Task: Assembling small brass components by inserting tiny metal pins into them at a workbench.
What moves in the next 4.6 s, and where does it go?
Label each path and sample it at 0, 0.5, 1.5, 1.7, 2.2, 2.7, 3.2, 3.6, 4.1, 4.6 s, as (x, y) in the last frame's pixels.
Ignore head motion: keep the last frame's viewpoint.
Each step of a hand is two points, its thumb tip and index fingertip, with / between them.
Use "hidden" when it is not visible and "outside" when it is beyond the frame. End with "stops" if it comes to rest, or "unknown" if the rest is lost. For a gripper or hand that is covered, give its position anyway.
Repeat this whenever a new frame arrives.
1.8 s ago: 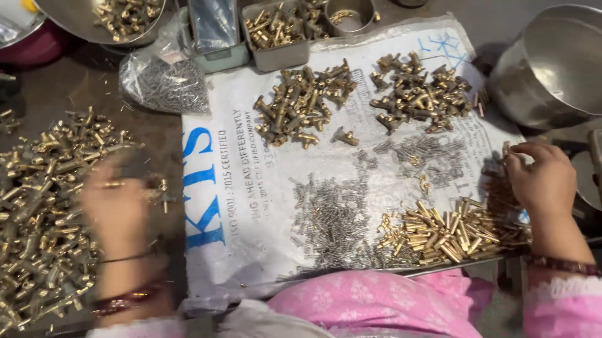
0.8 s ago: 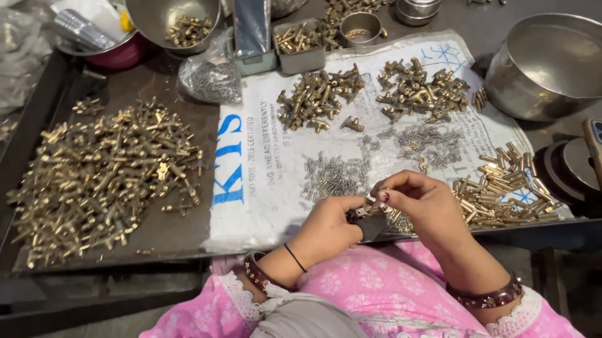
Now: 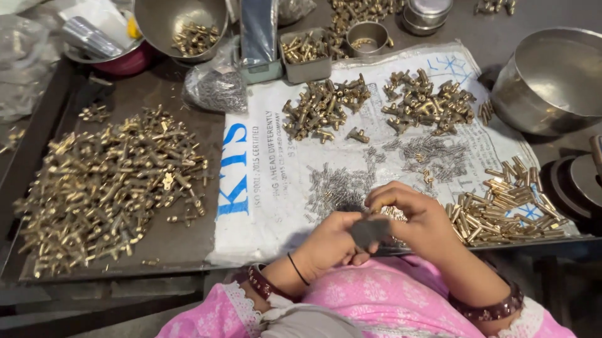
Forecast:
brass T-shaped housing: (374, 220) (345, 191) (352, 199) (347, 202) hidden hidden hidden hidden hidden hidden
brass T-shaped housing: (357, 135) (357, 135) (357, 135) (357, 135) (363, 130) (330, 172) (334, 162) (355, 172) (400, 170) (376, 153)
tiny steel spring: hidden hidden hidden hidden hidden hidden (366, 155) (381, 177) (401, 179) hidden
left hand: (371, 236)/(379, 234) (338, 187)/(355, 195) (345, 180)/(355, 206) (347, 182)/(355, 205) (329, 171)/(344, 160) (338, 189)/(348, 169) (340, 192)/(358, 179) (358, 202)/(368, 194) (390, 203)/(405, 188) (371, 185)/(384, 170)
right hand: (376, 221)/(374, 213) (400, 227)/(395, 217) (362, 197)/(363, 187) (360, 196)/(364, 186) (376, 147)/(375, 137) (360, 159)/(360, 151) (370, 158)/(371, 149) (390, 183)/(385, 172) (406, 186)/(407, 179) (485, 177)/(486, 168)

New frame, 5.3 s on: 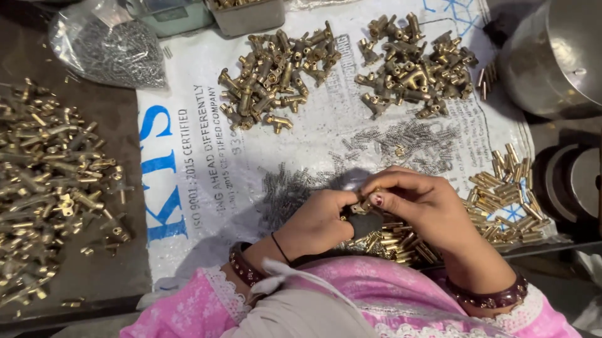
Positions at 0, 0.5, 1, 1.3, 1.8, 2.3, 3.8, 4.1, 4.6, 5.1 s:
brass T-shaped housing: (361, 206) (329, 192) (341, 198) (339, 203) (330, 204) hidden hidden hidden hidden hidden
brass T-shaped housing: hidden hidden hidden hidden hidden hidden (294, 155) (222, 111) (296, 145) (307, 153)
left hand: (358, 227)/(362, 224) (336, 174)/(348, 195) (340, 167)/(356, 205) (334, 183)/(351, 202) (322, 185)/(332, 190) (157, 114)/(149, 84) (301, 171)/(312, 151) (240, 126)/(246, 106) (307, 163)/(322, 143) (311, 172)/(317, 150)
right hand: (378, 199)/(367, 190) (402, 200)/(398, 189) (388, 190)/(390, 179) (355, 208)/(354, 196) (352, 221)/(358, 209) (337, 208)/(337, 195) (367, 128)/(360, 115) (536, 140)/(536, 133) (514, 135)/(523, 128) (331, 158)/(325, 149)

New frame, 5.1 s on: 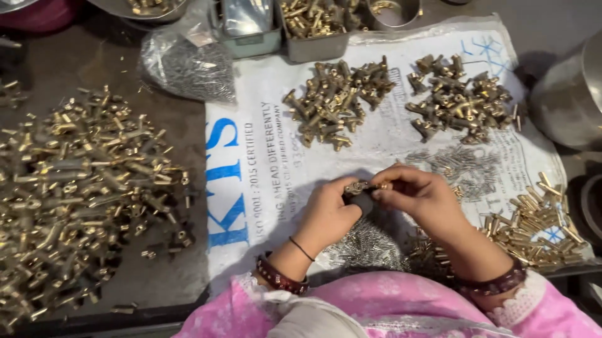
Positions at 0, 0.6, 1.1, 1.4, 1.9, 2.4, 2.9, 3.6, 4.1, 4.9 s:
brass T-shaped housing: (356, 188) (364, 196) (361, 195) (358, 199) (350, 206) (330, 182) (351, 203) (349, 205) (347, 214) hidden
brass pin: (381, 186) (377, 186) (369, 190) hidden hidden hidden hidden hidden hidden hidden
left hand: (361, 206)/(364, 185) (362, 216)/(373, 199) (364, 215)/(367, 206) (368, 216)/(372, 208) (354, 192)/(367, 201) (326, 174)/(341, 180) (349, 186)/(363, 197) (341, 176)/(359, 207) (342, 195)/(358, 203) (316, 191)/(325, 170)
right hand: (382, 193)/(375, 184) (385, 188)/(373, 178) (381, 194)/(373, 180) (381, 195)/(373, 182) (455, 177)/(453, 169) (413, 232)/(407, 220) (403, 207)/(403, 196) (370, 206)/(367, 197) (363, 206)/(364, 196) (364, 156)/(361, 148)

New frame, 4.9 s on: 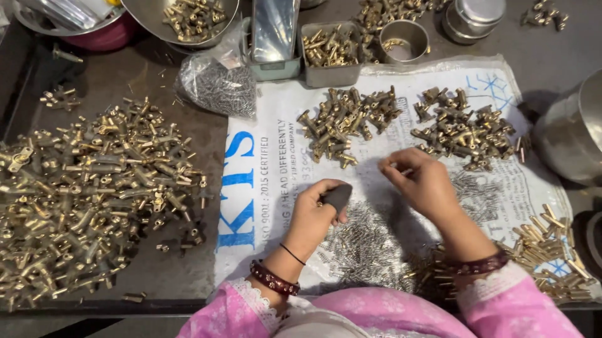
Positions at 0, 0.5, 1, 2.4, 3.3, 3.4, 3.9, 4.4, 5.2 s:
brass T-shaped housing: (387, 164) (347, 203) (365, 220) (368, 207) (378, 232) (370, 226) (351, 208) (347, 208) (342, 205)
left hand: (336, 208)/(346, 189) (353, 219)/(367, 198) (377, 235)/(386, 221) (367, 223)/(380, 210) (378, 224)/(387, 233) (373, 214)/(383, 225) (347, 188)/(364, 214) (340, 182)/(357, 213) (335, 188)/(355, 212)
right hand: (385, 178)/(382, 171) (381, 212)/(389, 195) (417, 201)/(420, 190) (424, 203)/(416, 189) (410, 216)/(407, 199) (459, 186)/(458, 176) (467, 200)/(466, 190) (480, 190)/(481, 179) (467, 202)/(466, 190)

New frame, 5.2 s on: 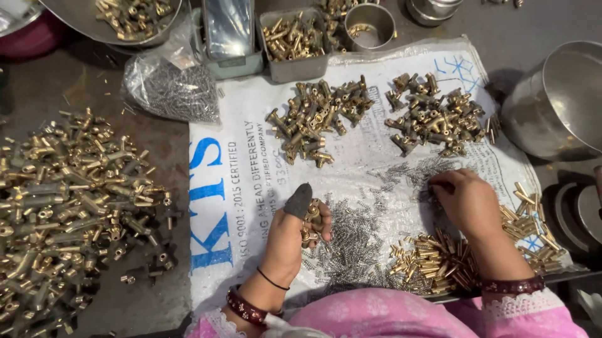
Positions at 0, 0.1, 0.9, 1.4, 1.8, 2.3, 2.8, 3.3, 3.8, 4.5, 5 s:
brass T-shaped housing: (312, 210) (313, 209) (337, 216) (338, 223) hidden hidden hidden hidden hidden hidden hidden
brass T-shaped housing: (322, 159) (322, 159) (322, 159) (322, 159) (325, 154) (308, 196) (324, 216) (338, 231) (342, 207) (355, 230) (361, 240)
left hand: (303, 194)/(326, 216) (305, 192)/(326, 215) (326, 193)/(347, 215) (335, 203)/(348, 214) (309, 191)/(315, 214) (315, 207)/(321, 188) (333, 229)/(343, 218) (351, 243)/(357, 224) (359, 226)/(369, 215) (359, 242)/(367, 230) (363, 254)/(370, 250)
right hand: (435, 190)/(433, 178) (437, 191)/(435, 179) (358, 216)/(357, 204) (354, 226)/(355, 216) (329, 162)/(330, 148) (421, 132)/(413, 131) (359, 184)/(358, 176) (356, 226)/(361, 219) (488, 180)/(499, 169) (384, 224)/(373, 220) (377, 236)/(375, 234)

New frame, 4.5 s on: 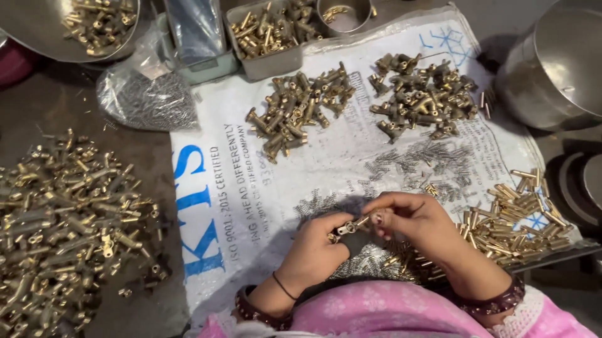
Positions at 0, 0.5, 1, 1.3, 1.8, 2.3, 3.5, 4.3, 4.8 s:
brass T-shaped housing: (346, 228) (355, 238) (326, 223) (326, 216) (310, 219) (313, 235) hidden hidden hidden
brass T-shaped housing: hidden hidden hidden hidden hidden hidden (299, 143) (364, 219) (331, 206)
left hand: (351, 241)/(359, 228) (356, 253)/(364, 248) (326, 212)/(344, 223) (319, 201)/(339, 217) (298, 193)/(317, 208) (313, 208)/(328, 221) (307, 212)/(317, 202) (367, 228)/(378, 207) (340, 217)/(350, 207)
right hand: (377, 220)/(366, 216) (368, 234)/(367, 232) (430, 175)/(426, 163) (417, 171)/(417, 161) (326, 225)/(321, 214) (326, 234)/(326, 225) (294, 150)/(299, 135) (365, 155)/(365, 145) (380, 176)/(377, 162)

